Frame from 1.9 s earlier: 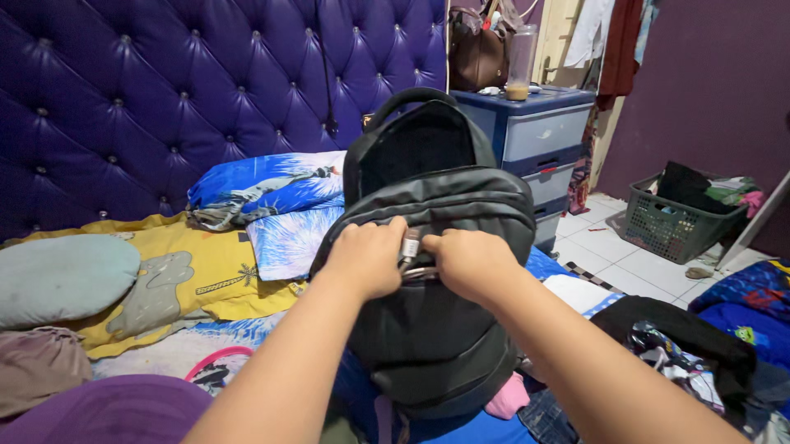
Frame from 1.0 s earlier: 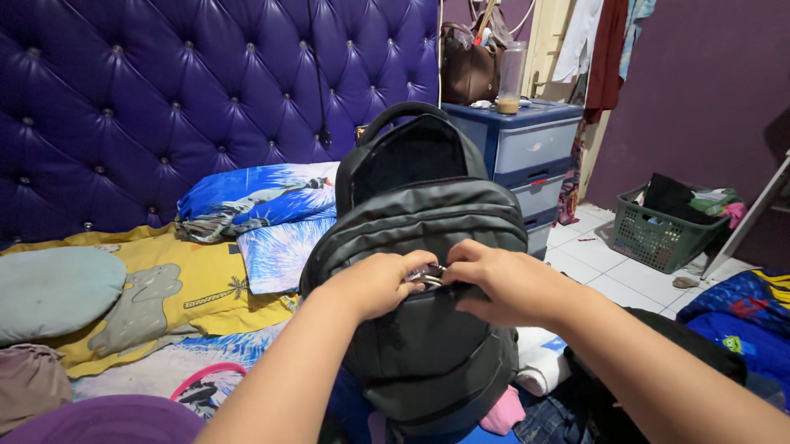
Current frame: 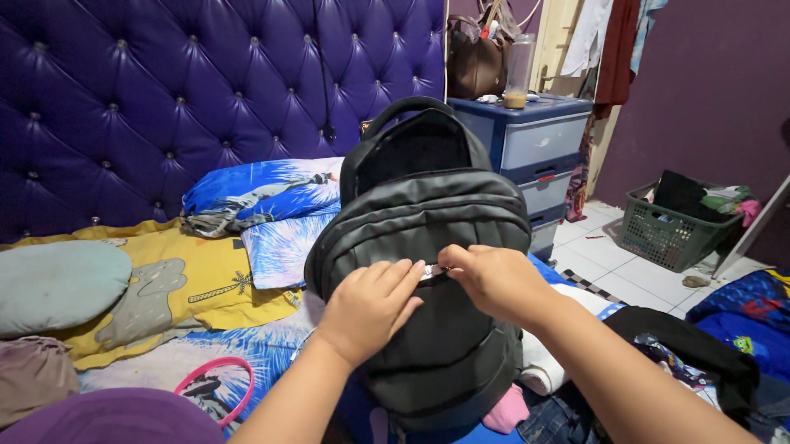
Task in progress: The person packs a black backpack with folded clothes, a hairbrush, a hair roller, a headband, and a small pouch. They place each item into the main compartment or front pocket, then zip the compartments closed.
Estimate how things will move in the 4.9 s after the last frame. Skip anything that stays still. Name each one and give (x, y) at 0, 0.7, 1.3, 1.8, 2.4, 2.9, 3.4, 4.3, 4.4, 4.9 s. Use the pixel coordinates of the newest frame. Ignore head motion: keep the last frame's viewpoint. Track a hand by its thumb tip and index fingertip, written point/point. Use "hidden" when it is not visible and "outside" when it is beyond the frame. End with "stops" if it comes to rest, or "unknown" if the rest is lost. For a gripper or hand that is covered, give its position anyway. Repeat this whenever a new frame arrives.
white USB cable: (430, 270) hidden hidden hidden hidden (403, 276) (423, 262) (428, 258) stops
left hand: (420, 305)/(423, 263) (421, 285)/(408, 290) (401, 255)/(402, 256) (439, 271)/(436, 258) (449, 282)/(443, 279) (484, 293)/(458, 265) (487, 261)/(475, 266) (438, 271)/(429, 272) (437, 271)/(426, 274) (443, 270)/(432, 271)
right hand: (453, 275)/(446, 262) (440, 297)/(436, 283) (435, 284)/(440, 285) (440, 271)/(454, 253) (467, 268)/(487, 278) (473, 271)/(487, 281) (490, 256)/(533, 243) (487, 245)/(514, 246) (486, 243)/(511, 243) (481, 241)/(513, 242)

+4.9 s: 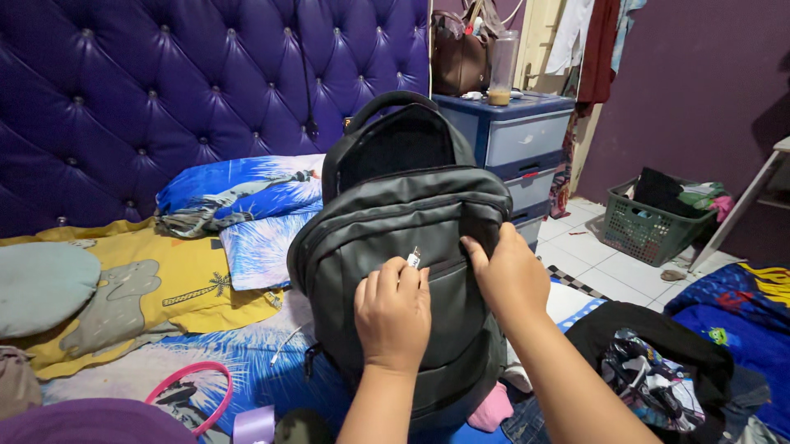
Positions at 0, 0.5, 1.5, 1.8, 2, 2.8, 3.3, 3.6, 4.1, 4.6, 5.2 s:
black backpack: (404, 257) (405, 255) (408, 257) (409, 257) (397, 256) (405, 257) (412, 256) (413, 260) (420, 258) stops
left hand: (427, 271)/(416, 272) (416, 277)/(414, 271) (408, 274)/(413, 258) (446, 296)/(427, 269) (434, 267)/(420, 252) (450, 264)/(445, 266) (377, 272)/(376, 278) (323, 264)/(288, 245) (321, 205)/(371, 216) (454, 381)/(465, 358) (477, 387)/(486, 370)
right hand: (466, 240)/(499, 240) (455, 251)/(473, 221) (457, 261)/(456, 255) (441, 259)/(440, 255) (427, 268)/(426, 260) (462, 278)/(459, 266) (465, 280)/(465, 268) (470, 298)/(469, 286) (471, 309)/(484, 302) (473, 258)/(482, 210) (594, 301)/(603, 291)

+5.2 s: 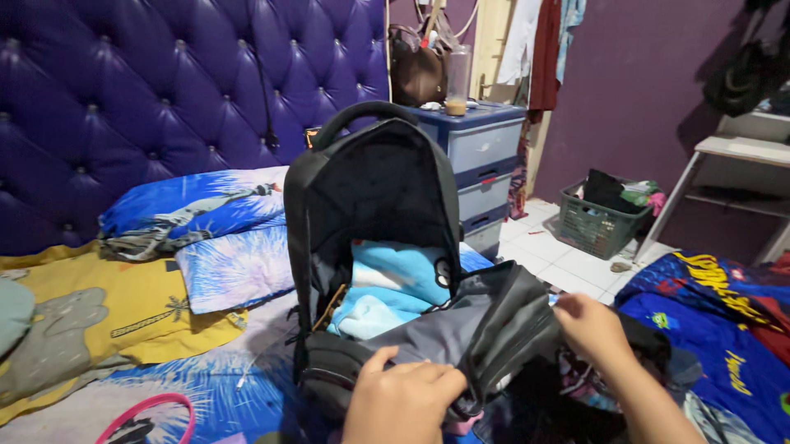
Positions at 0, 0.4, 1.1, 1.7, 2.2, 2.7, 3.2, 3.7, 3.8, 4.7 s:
black backpack: (389, 277) (403, 283) (372, 270) (372, 270) (372, 270) (372, 270) (388, 283) (382, 290) (382, 291) (385, 299)
dark printed plastic pack of pads: (586, 380) (586, 380) (648, 353) (662, 347) (681, 305) (629, 286) (431, 171) (387, 255) (378, 267) (362, 270)
left hand: (443, 404)/(452, 386) (515, 398)/(511, 388) (651, 399)/(648, 360) (601, 375)/(572, 377) (564, 326)/(584, 328) (536, 267)/(586, 284) (348, 212)/(363, 210) (368, 275)/(361, 248) (368, 274)/(364, 244) (345, 263)/(332, 229)
right hand: (553, 306)/(561, 295) (632, 347)/(642, 347) (623, 378)/(647, 385) (640, 379)/(633, 380) (672, 351)/(642, 338) (658, 282)/(597, 261) (468, 157)/(454, 145) (432, 250)/(422, 249) (422, 264)/(411, 266) (406, 270)/(404, 261)

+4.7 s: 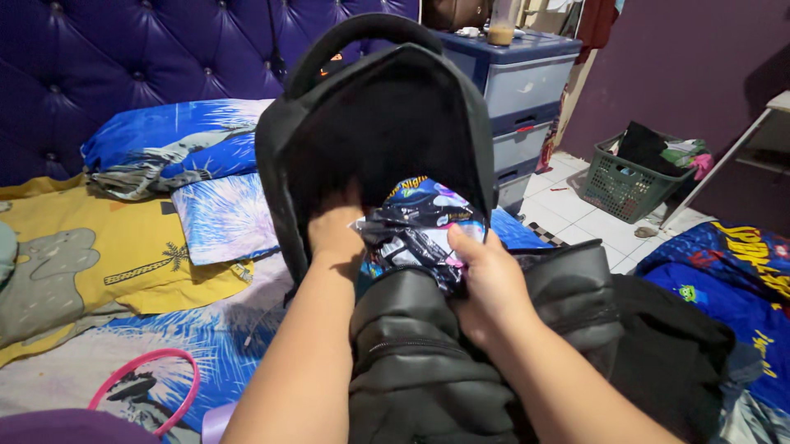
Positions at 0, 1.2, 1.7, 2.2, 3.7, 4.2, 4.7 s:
black backpack: (401, 253) (401, 231) (408, 237) (401, 244) (382, 242) stops
folded black garment: (660, 345) (660, 345) (660, 345) (660, 345) (636, 343) (651, 343) (646, 342)
left hand: (361, 211)/(348, 170) (363, 280)/(362, 256) (361, 293)/(361, 272) (324, 229)/(332, 218) (590, 300)/(563, 281) (632, 340)/(613, 323) (653, 334)/(664, 333)
right hand: (451, 228)/(446, 215) (353, 247)/(348, 244) (347, 252)/(344, 220) (377, 188)/(396, 173) (694, 358)/(687, 366) (696, 350)/(678, 352) (688, 340)/(689, 343)

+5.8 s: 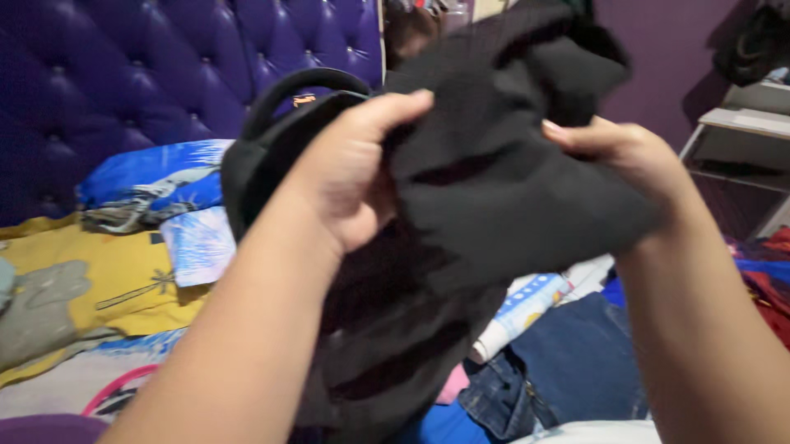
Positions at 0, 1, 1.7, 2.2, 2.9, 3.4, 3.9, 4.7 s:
folded black garment: (512, 160) (344, 264) (334, 273) (330, 260) (330, 223) stops
folded blue jeans: (562, 364) (562, 364) (562, 364) (562, 364) (562, 364) (562, 364) (613, 362) (628, 366)
left hand: (423, 97)/(458, 108) (312, 276)/(304, 259) (323, 332)/(311, 328) (304, 290)/(284, 295) (550, 145)/(549, 144) (576, 308)/(558, 299) (585, 345)/(563, 330) (594, 348)/(568, 346)
right hand: (561, 125)/(529, 142) (362, 268)/(375, 260) (367, 309)/(341, 271) (369, 282)/(345, 253) (570, 214)/(567, 177) (610, 337)/(624, 321) (641, 365)/(690, 368) (669, 365)/(651, 382)

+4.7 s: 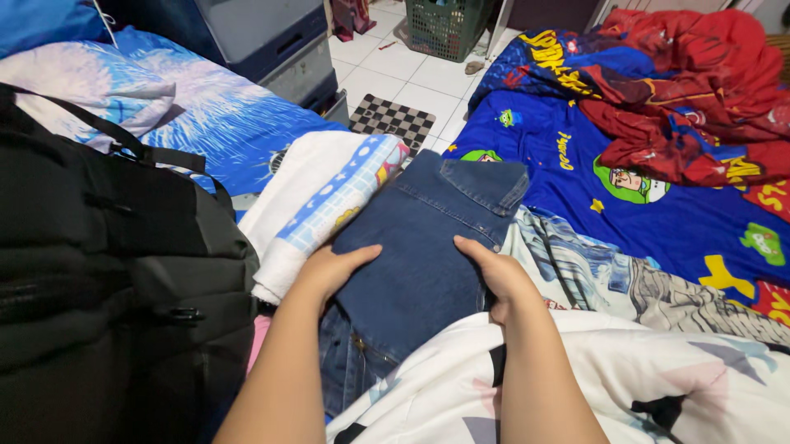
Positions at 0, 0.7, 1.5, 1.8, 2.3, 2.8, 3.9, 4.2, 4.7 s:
folded blue jeans: (420, 253) (431, 195) (260, 242) hidden hidden hidden outside outside outside
left hand: (377, 250)/(365, 245) (317, 236)/(205, 225) (51, 402)/(193, 303) unknown
right hand: (457, 239)/(450, 256) (498, 202)/(459, 181) (527, 261)/(397, 213) unknown

